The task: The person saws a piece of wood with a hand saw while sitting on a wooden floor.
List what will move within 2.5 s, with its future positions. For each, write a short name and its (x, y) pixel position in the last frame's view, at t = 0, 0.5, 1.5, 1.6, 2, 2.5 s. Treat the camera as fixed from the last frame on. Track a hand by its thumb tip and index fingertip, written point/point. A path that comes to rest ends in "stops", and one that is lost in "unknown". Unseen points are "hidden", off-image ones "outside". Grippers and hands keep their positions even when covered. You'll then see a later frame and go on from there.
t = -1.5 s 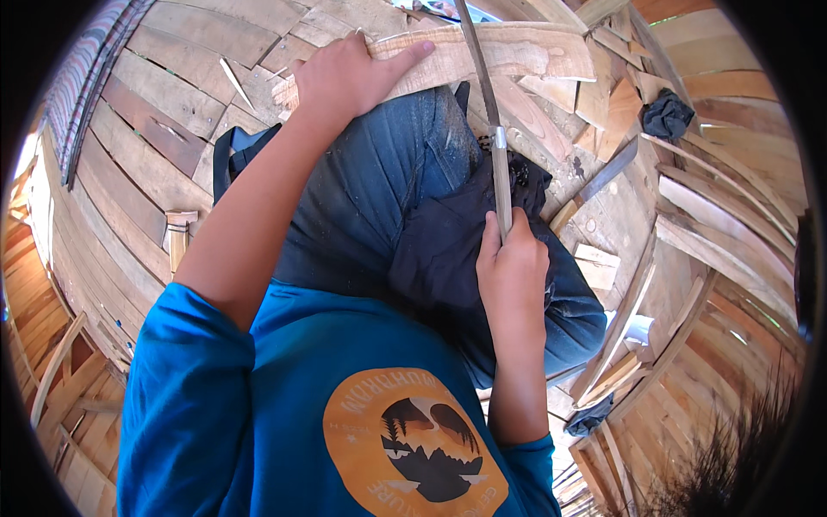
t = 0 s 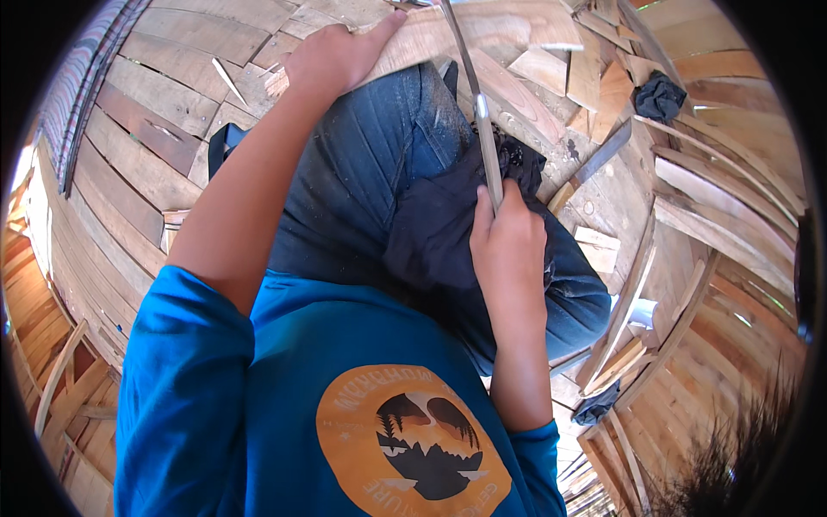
hand saw with long handle: (479, 101) (486, 150) (478, 120) (504, 185) (499, 164) (490, 79)
pale wooden plank: (430, 34) (433, 65) (427, 49) (439, 54) (428, 44) (427, 23)
left hand: (400, 24)/(340, 48) (414, 29)/(349, 49) (402, 16)/(341, 42) (414, 19)/(351, 40) (405, 11)/(344, 39) (392, 4)/(337, 42)
right hand: (481, 206)/(491, 219) (482, 228)/(490, 235) (484, 218)/(494, 230) (491, 251)/(498, 259) (488, 238)/(495, 249) (487, 187)/(495, 190)

